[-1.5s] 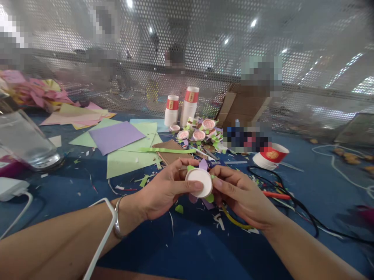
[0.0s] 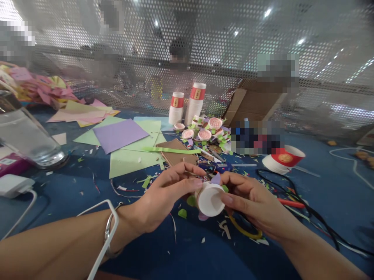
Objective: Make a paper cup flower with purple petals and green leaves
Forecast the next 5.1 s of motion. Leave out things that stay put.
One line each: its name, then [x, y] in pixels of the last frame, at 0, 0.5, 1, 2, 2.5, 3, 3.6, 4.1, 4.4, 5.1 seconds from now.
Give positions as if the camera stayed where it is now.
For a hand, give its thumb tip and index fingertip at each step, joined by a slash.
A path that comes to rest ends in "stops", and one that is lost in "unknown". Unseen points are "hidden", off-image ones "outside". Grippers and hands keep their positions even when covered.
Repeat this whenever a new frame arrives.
white paper cup flower with purple petals and green leaves: [210, 198] [213, 202] [211, 194] [208, 206] [208, 203] [197, 173] [199, 173] [198, 175] [199, 177] [199, 178]
left hand: [205, 179]/[203, 176] [209, 184]/[203, 175] [217, 204]/[202, 180] [222, 210]/[207, 195] [215, 201]/[204, 190] [200, 172]/[189, 164] [202, 172]/[191, 164] [205, 177]/[195, 167] [206, 179]/[192, 172] [208, 179]/[192, 175]
right hand: [216, 194]/[215, 191] [220, 197]/[220, 193] [224, 183]/[219, 184] [214, 188]/[220, 198] [212, 185]/[217, 193] [207, 189]/[211, 195] [212, 186]/[220, 202] stops

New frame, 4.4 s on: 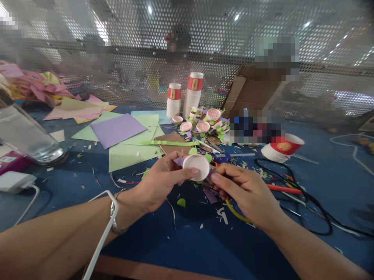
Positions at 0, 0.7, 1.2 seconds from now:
right hand: [210, 173]/[217, 190] [210, 174]/[218, 191] [207, 174]/[209, 180]

